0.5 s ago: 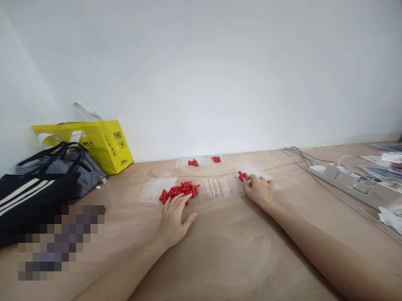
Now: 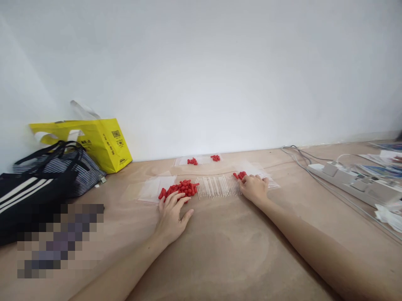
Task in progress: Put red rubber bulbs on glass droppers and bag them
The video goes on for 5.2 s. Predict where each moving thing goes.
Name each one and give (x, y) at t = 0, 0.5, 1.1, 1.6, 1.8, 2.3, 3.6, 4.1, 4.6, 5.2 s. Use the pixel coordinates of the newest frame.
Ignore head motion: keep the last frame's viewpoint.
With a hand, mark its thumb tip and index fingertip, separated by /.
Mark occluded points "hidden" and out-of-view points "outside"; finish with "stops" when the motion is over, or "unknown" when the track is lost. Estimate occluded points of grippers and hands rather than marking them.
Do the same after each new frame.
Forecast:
red rubber bulb: hidden hidden (192, 189) (193, 219) (194, 218) (196, 210) (200, 219) (198, 215) (200, 217) (196, 212)
glass dropper tube: hidden hidden (226, 194) (213, 213) (212, 212) (210, 209) (209, 217) (210, 213) (211, 216) (209, 211)
left hand: (190, 209)/(191, 201) (195, 191)/(192, 186) (196, 188)/(195, 188) (194, 218)/(195, 219) (196, 218)/(198, 215) (196, 212)/(198, 211) (203, 218)/(204, 220) (203, 221)/(204, 215) (202, 219)/(204, 221) (199, 215)/(201, 214)
right hand: (241, 181)/(243, 185) (242, 183)/(244, 186) (227, 196)/(227, 199) (221, 213)/(222, 213) (218, 215)/(221, 212) (217, 208)/(218, 212) (214, 215)/(213, 221) (214, 212)/(214, 217) (214, 213)/(214, 220) (214, 212)/(212, 214)

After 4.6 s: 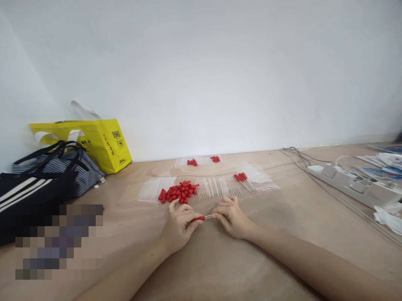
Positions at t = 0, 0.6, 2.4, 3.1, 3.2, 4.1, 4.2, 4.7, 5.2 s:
red rubber bulb: (199, 218) (196, 213) (236, 177) stops
red rubber bulb: hidden hidden hidden (198, 221) (197, 220) (198, 212) (197, 213) (200, 218) (200, 220)
glass dropper tube: hidden hidden hidden (225, 194) (220, 196) (210, 213) (209, 214) (210, 217) (209, 219)
right hand: (214, 214)/(214, 221) (214, 213)/(212, 215) (240, 186)/(240, 186) (229, 196)/(228, 199) (227, 201)/(223, 202) (217, 216)/(212, 217) (216, 216)/(211, 217) (221, 218)/(212, 220) (215, 218)/(210, 221)

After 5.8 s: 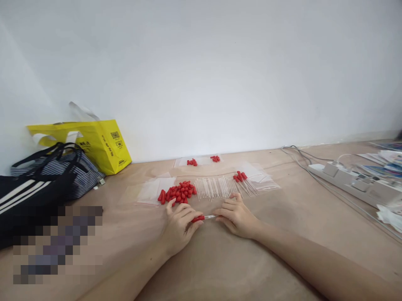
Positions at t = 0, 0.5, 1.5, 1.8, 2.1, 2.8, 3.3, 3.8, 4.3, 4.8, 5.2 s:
red rubber bulb: (199, 218) (198, 216) (236, 178) (236, 178) (236, 178) (236, 178) hidden hidden hidden hidden hidden
glass dropper tube: (210, 217) (210, 215) (243, 187) (242, 187) hidden hidden hidden hidden hidden hidden hidden
red rubber bulb: hidden hidden hidden hidden hidden hidden (195, 215) (195, 213) (197, 206) (197, 210) (200, 217)
glass dropper tube: hidden hidden hidden hidden hidden hidden hidden (234, 185) (209, 205) (207, 210) (208, 216)
left hand: (202, 219)/(203, 219) (200, 218)/(202, 211) (192, 213)/(193, 200) (192, 213)/(192, 201) (187, 207)/(186, 202) (191, 193)/(193, 192) (190, 215)/(195, 214) (195, 213)/(197, 213) (196, 210)/(201, 208) (199, 211)/(201, 212) (203, 218)/(204, 220)
right hand: (218, 217)/(214, 217) (217, 215)/(215, 216) (246, 181)/(249, 186) (244, 181)/(249, 184) (243, 182)/(248, 184) (237, 187)/(240, 189) (241, 186)/(242, 190) (233, 186)/(233, 188) (219, 209)/(209, 208) (216, 213)/(208, 213) (219, 217)/(211, 220)

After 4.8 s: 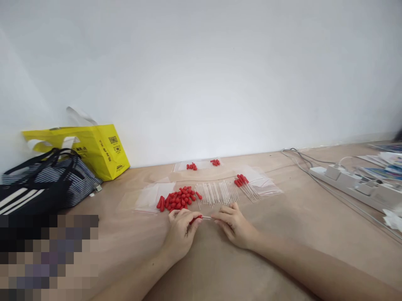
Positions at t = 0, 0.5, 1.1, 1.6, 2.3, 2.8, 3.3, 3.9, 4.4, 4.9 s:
red rubber bulb: (198, 217) (201, 225) (199, 224) (239, 179) hidden hidden hidden hidden hidden hidden
glass dropper tube: (209, 217) (210, 224) (211, 221) (245, 187) hidden hidden hidden hidden hidden hidden
red rubber bulb: (199, 196) (199, 196) (199, 196) (199, 196) (202, 197) (204, 197) (196, 226) (196, 217) (196, 217) (198, 223)
glass dropper tube: hidden hidden hidden hidden hidden hidden (230, 193) (214, 215) (208, 217) (208, 221)
left hand: (200, 219)/(202, 220) (205, 226)/(206, 229) (204, 223)/(204, 227) (194, 216)/(195, 207) (195, 197)/(202, 200) (202, 202)/(204, 203) (189, 235)/(197, 223) (197, 218)/(199, 219) (199, 219)/(202, 220) (201, 224)/(203, 227)
right hand: (218, 221)/(210, 221) (221, 225)/(213, 228) (218, 223)/(211, 223) (246, 187)/(244, 185) (239, 186)/(240, 191) (237, 187)/(237, 186) (230, 193)/(230, 195) (223, 217)/(216, 218) (217, 221)/(212, 222) (220, 221)/(214, 227)

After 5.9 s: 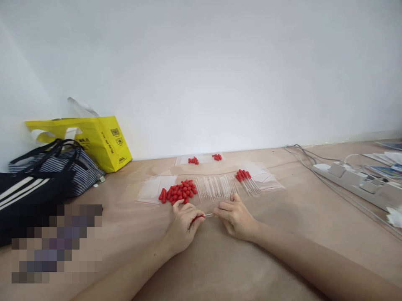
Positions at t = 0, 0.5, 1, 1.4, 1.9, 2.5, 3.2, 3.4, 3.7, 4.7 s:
red rubber bulb: (200, 217) (201, 217) (202, 220) (201, 216) (201, 219) (201, 218) (201, 220) (200, 219) (228, 172) (236, 178)
glass dropper tube: (210, 215) (210, 215) (210, 218) (212, 215) (211, 218) (212, 217) (213, 219) (212, 218) (237, 181) hidden
left hand: (203, 217)/(205, 221) (202, 217)/(207, 220) (206, 220)/(208, 221) (203, 218)/(206, 217) (204, 220)/(206, 221) (203, 218)/(203, 221) (202, 220)/(202, 224) (202, 220)/(202, 224) (197, 213)/(195, 194) (195, 212)/(197, 210)
right hand: (222, 215)/(216, 218) (220, 215)/(215, 219) (214, 217)/(211, 222) (217, 214)/(216, 221) (215, 216)/(212, 223) (217, 218)/(216, 219) (217, 219)/(216, 220) (216, 221)/(216, 221) (239, 184)/(237, 188) (236, 182)/(238, 185)

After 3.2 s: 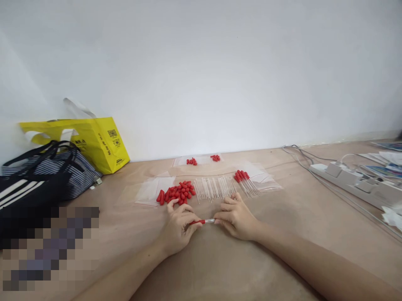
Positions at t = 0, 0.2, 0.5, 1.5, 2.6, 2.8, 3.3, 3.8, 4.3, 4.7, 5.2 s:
red rubber bulb: (199, 222) (199, 221) (226, 172) (234, 179) stops
glass dropper tube: (211, 221) (211, 220) (236, 182) hidden (241, 189) stops
red rubber bulb: hidden hidden hidden hidden (174, 179) (179, 187) (196, 216) (197, 214) (198, 213) (199, 217) (200, 222)
glass dropper tube: hidden hidden hidden hidden (225, 202) (222, 203) (218, 207) (211, 213) (210, 213) (209, 216) (209, 220)
red rubber bulb: hidden hidden hidden hidden hidden (183, 179) (199, 168) stops
left hand: (200, 221)/(200, 226) (200, 221)/(200, 225) (195, 214)/(194, 195) (194, 214)/(195, 212) (181, 178)/(178, 182) (178, 181)/(178, 184) (196, 220)/(200, 211) (199, 215)/(201, 216) (201, 215)/(202, 216) (202, 217)/(203, 221) (203, 222)/(204, 227)
right hand: (216, 220)/(215, 221) (215, 222)/(214, 223) (238, 185)/(236, 189) (234, 182)/(237, 186) (227, 204)/(232, 208) (225, 207)/(228, 211) (225, 208)/(221, 210) (219, 215)/(216, 217) (217, 216)/(214, 219) (217, 218)/(212, 221) (217, 219)/(212, 224)

